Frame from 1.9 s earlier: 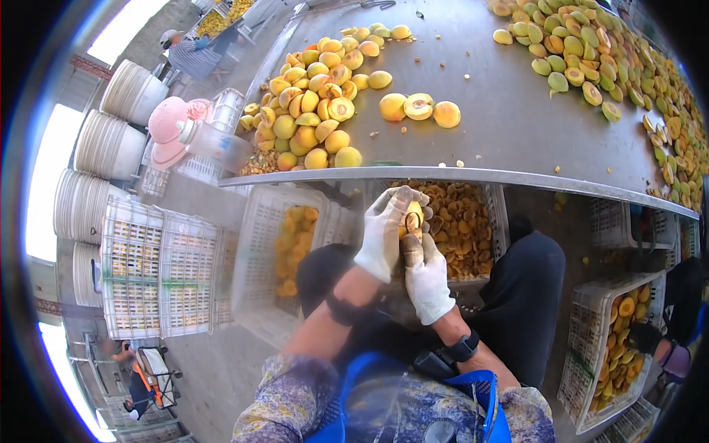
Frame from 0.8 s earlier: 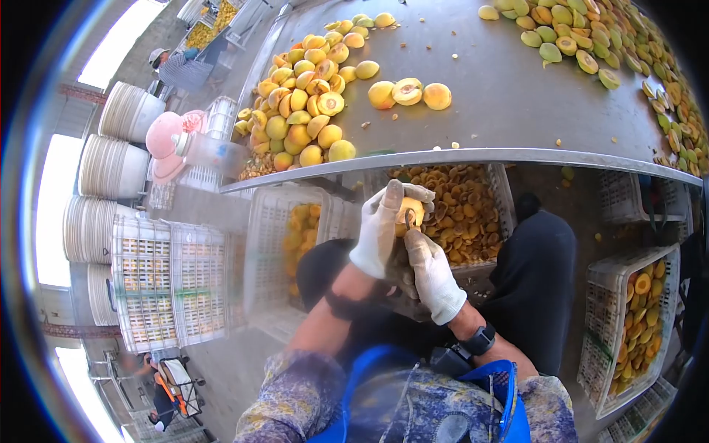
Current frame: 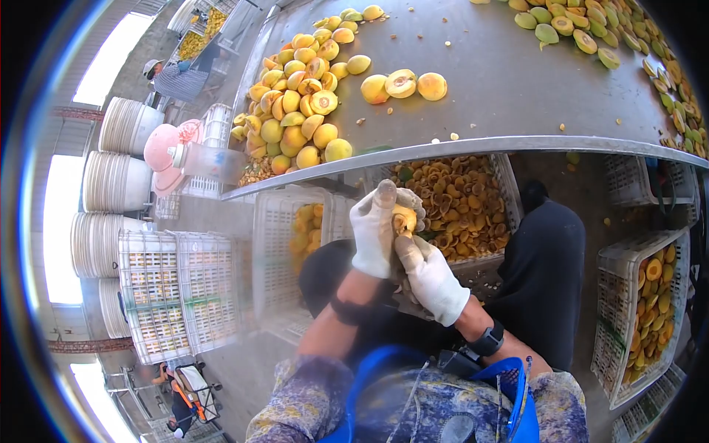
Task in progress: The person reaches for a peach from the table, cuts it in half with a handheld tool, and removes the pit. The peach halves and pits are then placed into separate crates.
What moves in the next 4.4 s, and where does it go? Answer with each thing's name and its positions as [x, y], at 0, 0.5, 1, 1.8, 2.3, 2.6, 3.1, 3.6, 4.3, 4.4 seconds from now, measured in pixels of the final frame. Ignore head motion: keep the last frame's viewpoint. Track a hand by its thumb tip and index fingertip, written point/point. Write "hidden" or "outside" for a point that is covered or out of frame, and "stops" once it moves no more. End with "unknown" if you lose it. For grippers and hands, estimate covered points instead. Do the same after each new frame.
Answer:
peach pitting knife with wooden handle: [403, 233] [406, 231] [415, 241] [411, 229] [405, 214] [411, 219] [423, 209] [416, 215] [415, 225] [414, 228]
yellow peach half: [376, 89] [376, 89] [376, 89] [378, 82] [352, 146] [391, 202] [404, 183] [401, 206] [413, 214] [414, 215]
left hand: [387, 182]/[406, 201] [391, 185]/[412, 205] [403, 177]/[427, 212] [387, 91]/[382, 71] [330, 113]/[360, 121] [365, 171]/[404, 174] [377, 193]/[384, 172] [385, 181]/[379, 170] [407, 182]/[421, 190] [405, 186]/[420, 192]
right hand: [400, 237]/[391, 250] [404, 234]/[396, 254] [428, 226]/[429, 266] [417, 222]/[403, 243] [404, 223]/[402, 244] [403, 237]/[398, 243] [427, 212]/[410, 232] [415, 222]/[403, 230] [414, 233]/[398, 241] [415, 235]/[400, 246]

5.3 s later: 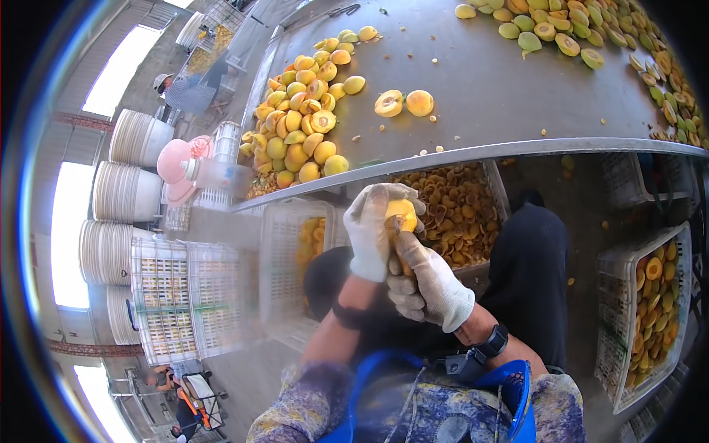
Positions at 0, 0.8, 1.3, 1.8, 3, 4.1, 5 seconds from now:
peach pitting knife with wooden handle: [399, 238] [396, 229] [414, 252] [420, 234] [439, 204] [402, 221] [402, 227]
yellow peach half: [401, 216] [400, 211] [419, 217] [430, 204] hidden hidden hidden
yellow peach half: [389, 104] [389, 104] [389, 104] [389, 104] [381, 137] [385, 213] [398, 217]
left hand: [383, 184]/[403, 195] [378, 181]/[403, 190] [401, 188]/[421, 198] [404, 162]/[434, 191] [390, 133]/[390, 119] [370, 189]/[391, 190] [387, 199]/[399, 203]
right hand: [407, 230]/[398, 268] [402, 219]/[399, 259] [425, 231]/[421, 275] [435, 219]/[441, 259] [428, 213]/[418, 218] [397, 228]/[398, 231] [396, 233]/[389, 238]

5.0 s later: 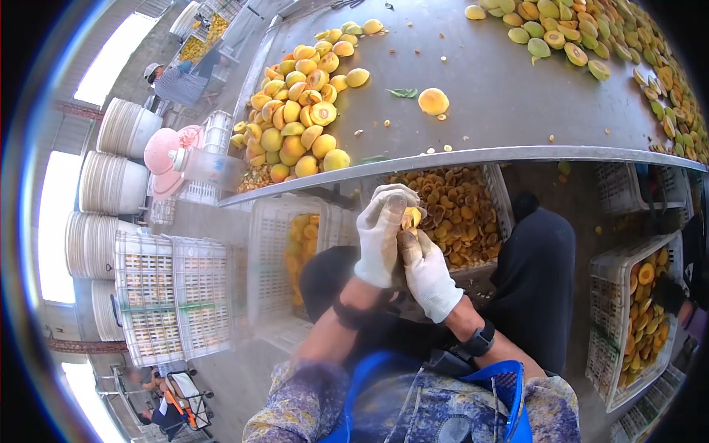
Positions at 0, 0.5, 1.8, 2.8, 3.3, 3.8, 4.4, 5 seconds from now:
peach pitting knife with wooden handle: [410, 228] [401, 236] [408, 263] [418, 237] [412, 219] [411, 217] [416, 218] [442, 208]
yellow peach half: [411, 217] [406, 225] [413, 235] hidden hidden hidden hidden hidden
yellow peach half: [433, 102] [433, 102] [433, 102] [413, 106] [380, 200] [395, 208] [402, 205] [418, 204]
left hand: [402, 198]/[412, 202] [398, 190]/[411, 207] [392, 190]/[417, 224] [417, 98]/[422, 89] [360, 172]/[392, 173] [385, 181]/[411, 185] [390, 184]/[413, 177] [412, 220]/[423, 169]
right hand: [404, 234]/[395, 239] [401, 240]/[387, 255] [422, 244]/[420, 287] [425, 226]/[403, 251] [412, 223]/[402, 241] [405, 222]/[399, 221] [408, 223]/[402, 221] [427, 223]/[422, 214]

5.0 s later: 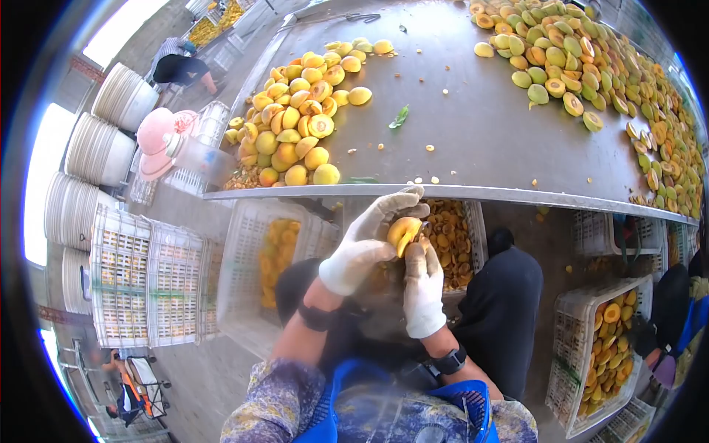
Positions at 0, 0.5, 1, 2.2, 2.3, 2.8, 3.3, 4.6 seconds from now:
peach pitting knife with wooden handle: [423, 237] [423, 233] [403, 238] [403, 254] [405, 254] [404, 258] [397, 248] [410, 253]
left hand: [398, 248]/[413, 201] [399, 255]/[410, 209] [393, 208]/[404, 212] [396, 221]/[405, 224] [397, 217]/[407, 223] [399, 222]/[404, 223] [390, 211]/[403, 224] [409, 211]/[415, 224]
right hand: [408, 249]/[403, 239] [420, 233]/[409, 241] [396, 245]/[393, 245] [398, 250]/[388, 246] [400, 249]/[390, 245] [398, 254]/[386, 247] [388, 253]/[398, 235] [395, 254]/[385, 272]

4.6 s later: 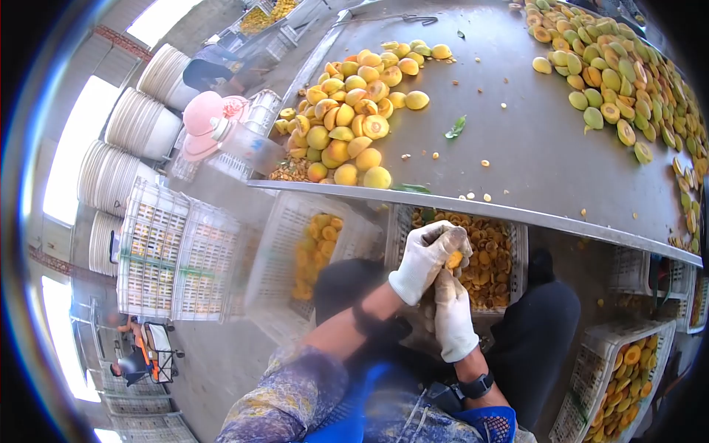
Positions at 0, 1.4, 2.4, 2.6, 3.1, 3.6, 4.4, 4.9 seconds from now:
peach pitting knife with wooden handle: [455, 272] hidden [434, 267] [434, 268] [437, 281] [437, 293] [422, 284] hidden
yellow peach half: [454, 259] hidden [454, 264] [457, 268] [456, 275] [446, 274] hidden hidden
left hand: [461, 230]/[464, 243] [466, 239]/[470, 244] [461, 229]/[456, 249] [471, 239]/[458, 256] [467, 249]/[452, 265] [453, 231]/[443, 262] [298, 257]/[292, 265] [299, 98]/[287, 90]
right hand: [441, 272]/[427, 287] [436, 291]/[431, 281] [431, 266]/[421, 263] [433, 269]/[426, 267] [438, 278]/[426, 305] [446, 284]/[430, 315] [413, 293]/[415, 284] [422, 273]/[428, 278]

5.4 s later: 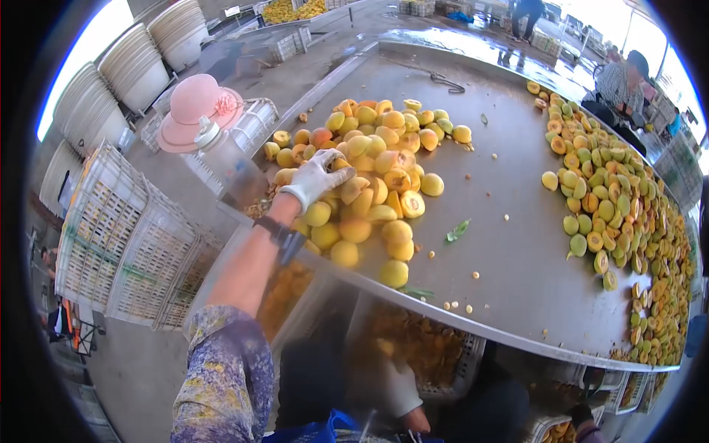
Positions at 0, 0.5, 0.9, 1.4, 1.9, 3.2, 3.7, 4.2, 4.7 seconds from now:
peach pitting knife with wooden handle: hidden hidden [401, 378] [401, 376] [402, 375] [400, 415] [401, 392] [394, 384] [396, 382]
yellow peach half: hidden hidden hidden hidden hidden [396, 405] [398, 381] [395, 381] [400, 376]
pile of yellow peach halves: [360, 177] [385, 186] [383, 180] stops
left hand: [351, 173]/[339, 161] [409, 240]/[426, 218] [417, 379]/[429, 375] [422, 383]/[423, 378] [398, 245]/[412, 227] [392, 422]/[401, 371] [393, 357]/[415, 361] [399, 363]/[411, 369] [403, 354]/[417, 356]
right hand: [378, 364]/[380, 355] [391, 370]/[387, 363] [401, 382]/[395, 368] [406, 395]/[404, 383] [397, 382]/[398, 376] [409, 403]/[388, 398] [388, 406]/[394, 396] [383, 395]/[385, 385] [392, 387]/[382, 380]

